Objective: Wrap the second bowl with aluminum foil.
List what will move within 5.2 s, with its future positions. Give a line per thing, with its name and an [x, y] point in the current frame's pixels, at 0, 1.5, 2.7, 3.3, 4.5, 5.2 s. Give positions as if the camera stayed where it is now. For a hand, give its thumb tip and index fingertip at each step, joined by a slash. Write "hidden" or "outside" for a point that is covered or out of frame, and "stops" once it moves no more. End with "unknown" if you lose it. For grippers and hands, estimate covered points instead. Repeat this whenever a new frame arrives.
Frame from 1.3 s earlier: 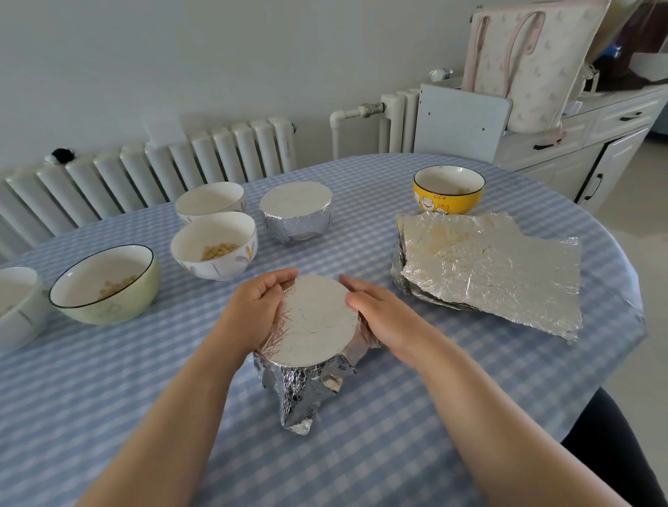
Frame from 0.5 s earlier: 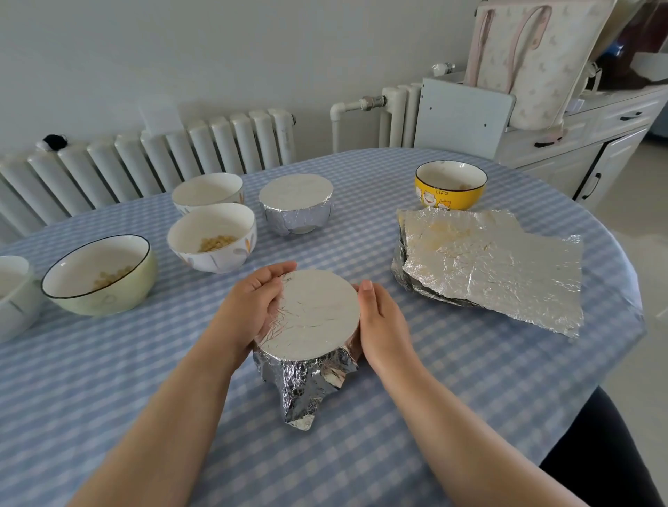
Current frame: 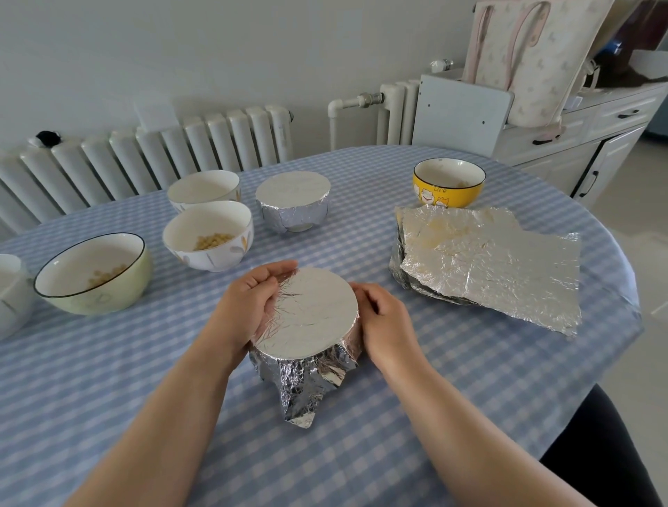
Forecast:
foil-covered bowl: [307, 327] [295, 321] [288, 319] [284, 317] [300, 322] [305, 318]
left hand: [272, 282]/[296, 267] [252, 285]/[274, 266] [251, 289]/[267, 270] [247, 290]/[263, 272] [249, 287]/[272, 270] [253, 284]/[270, 266]
right hand: [354, 291]/[335, 289] [333, 289]/[334, 289] [320, 300]/[322, 288] [322, 298]/[317, 288] [366, 263]/[346, 251] [341, 277]/[326, 262]

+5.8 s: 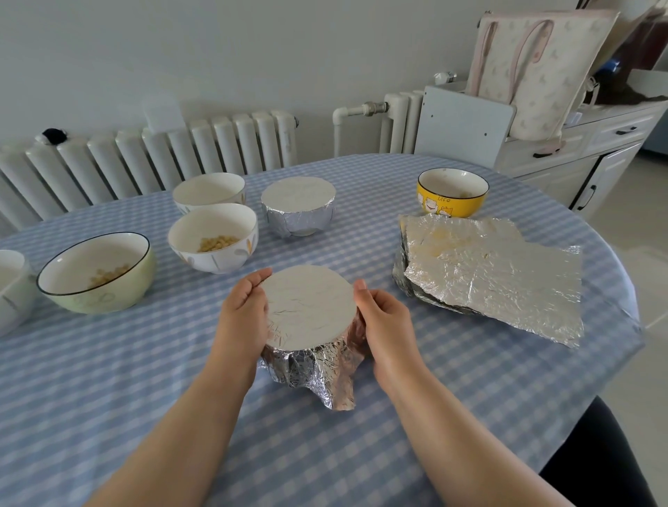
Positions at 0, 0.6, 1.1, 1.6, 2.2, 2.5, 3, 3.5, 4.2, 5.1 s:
left hand: [258, 294]/[276, 271] [259, 298]/[276, 273] [260, 300]/[280, 274] [258, 303]/[274, 271] [247, 293]/[267, 258] [266, 284]/[283, 272] [268, 289]/[282, 277] [266, 290]/[284, 274] [266, 292]/[283, 275] [326, 363]/[262, 275]
right hand: [355, 281]/[350, 307] [350, 291]/[341, 292] [357, 323]/[340, 301] [347, 291]/[346, 284] [351, 282]/[343, 272] [352, 277]/[342, 283] [360, 295]/[355, 314] [353, 299]/[353, 306] [371, 326]/[356, 304] [362, 278]/[359, 304]

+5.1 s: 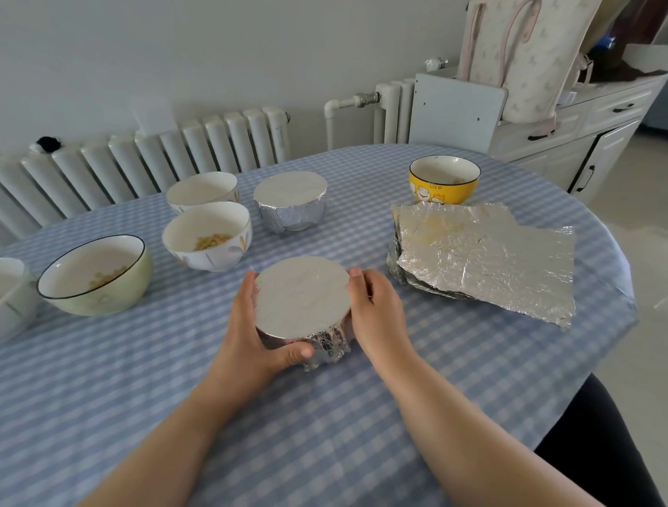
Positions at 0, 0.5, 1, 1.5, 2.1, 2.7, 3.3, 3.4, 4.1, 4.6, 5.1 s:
foil-covered bowl: [303, 308] [305, 309] [304, 308] [304, 306] [304, 305] [302, 305] [299, 303] [300, 303] [295, 299] [291, 297] [285, 294]
left hand: [317, 351]/[255, 270] [315, 351]/[253, 272] [320, 343]/[249, 271] [321, 343]/[246, 273] [325, 340]/[244, 271] [324, 342]/[242, 270] [317, 335]/[238, 270] [315, 334]/[238, 270] [312, 328]/[238, 275] [302, 319]/[245, 282] [294, 306]/[260, 284]
right hand: [354, 269]/[352, 293] [361, 266]/[354, 286] [357, 272]/[352, 288] [351, 267]/[349, 278] [346, 269]/[344, 274] [357, 273]/[365, 310] [348, 269]/[345, 288] [351, 269]/[344, 294] [347, 270]/[338, 291] [336, 264]/[332, 278] [329, 276]/[324, 269]

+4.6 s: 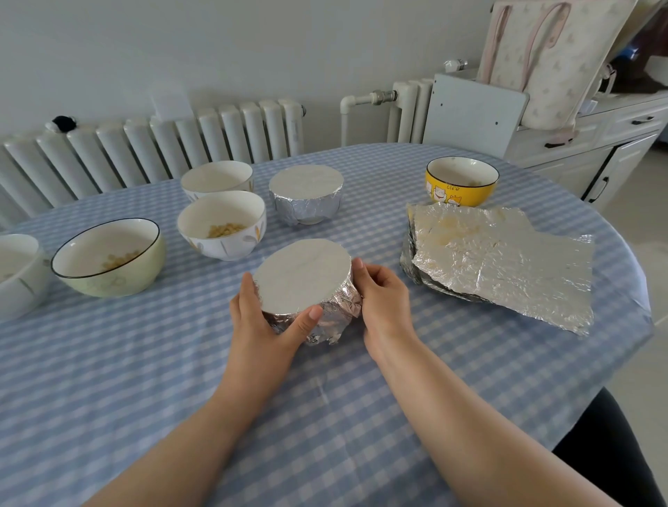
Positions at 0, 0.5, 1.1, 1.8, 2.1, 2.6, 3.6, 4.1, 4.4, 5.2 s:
foil-covered bowl: [306, 290] [301, 286] [294, 283] [315, 291] [312, 294] [318, 295] [319, 295] [318, 294] [318, 294] [306, 291]
left hand: [319, 312]/[260, 272] [313, 299]/[275, 275] [301, 287]/[271, 286] [338, 325]/[265, 264] [319, 325]/[254, 275] [334, 322]/[270, 255] [335, 323]/[265, 253] [337, 324]/[270, 253] [336, 327]/[272, 256] [324, 316]/[261, 267]
right hand: [352, 260]/[348, 274] [344, 271]/[340, 264] [319, 287]/[325, 263] [347, 277]/[352, 294] [353, 270]/[352, 290] [363, 267]/[355, 276] [363, 273]/[358, 278] [362, 284]/[351, 277] [371, 282]/[359, 273] [354, 270]/[350, 280]

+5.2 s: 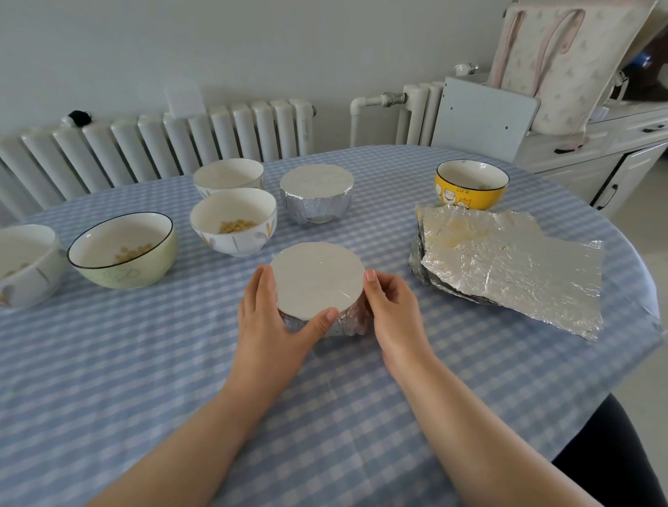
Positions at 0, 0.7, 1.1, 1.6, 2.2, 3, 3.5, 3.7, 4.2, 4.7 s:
left hand: [335, 313]/[273, 263] [338, 310]/[274, 261] [336, 314]/[277, 261] [337, 316]/[275, 264] [344, 327]/[283, 269] [338, 326]/[288, 255] [340, 311]/[283, 255] [329, 309]/[278, 257] [331, 306]/[276, 258] [324, 301]/[274, 258]
right hand: [365, 269]/[360, 279] [370, 271]/[364, 276] [366, 278]/[361, 268] [383, 283]/[365, 271] [379, 254]/[365, 256] [369, 273]/[364, 258] [373, 272]/[359, 255] [368, 265]/[354, 253] [361, 269]/[361, 260] [352, 268]/[350, 262]

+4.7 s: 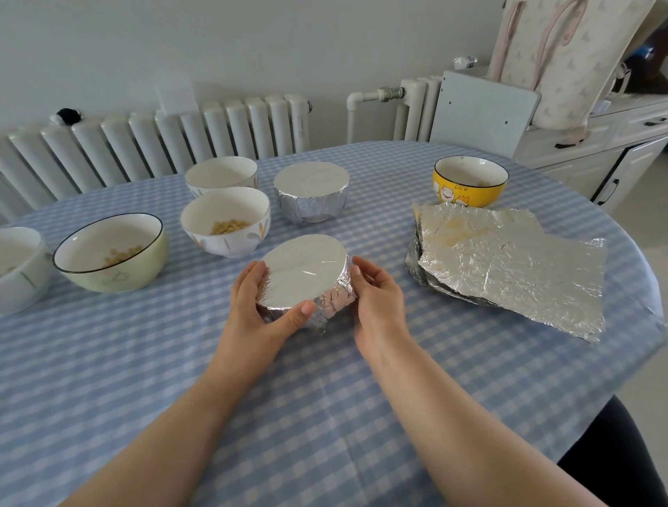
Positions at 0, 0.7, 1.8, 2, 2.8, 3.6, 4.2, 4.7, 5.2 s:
left hand: [317, 304]/[267, 260] [296, 295]/[261, 263] [329, 314]/[268, 261] [336, 317]/[271, 254] [331, 314]/[269, 263] stops
right hand: [347, 269]/[346, 263] [342, 262]/[332, 277] [376, 307]/[345, 292] [387, 291]/[363, 281] [369, 265]/[352, 267] [368, 272]/[368, 271] [365, 293]/[354, 276] [376, 274]/[361, 254] [358, 285]/[350, 265]

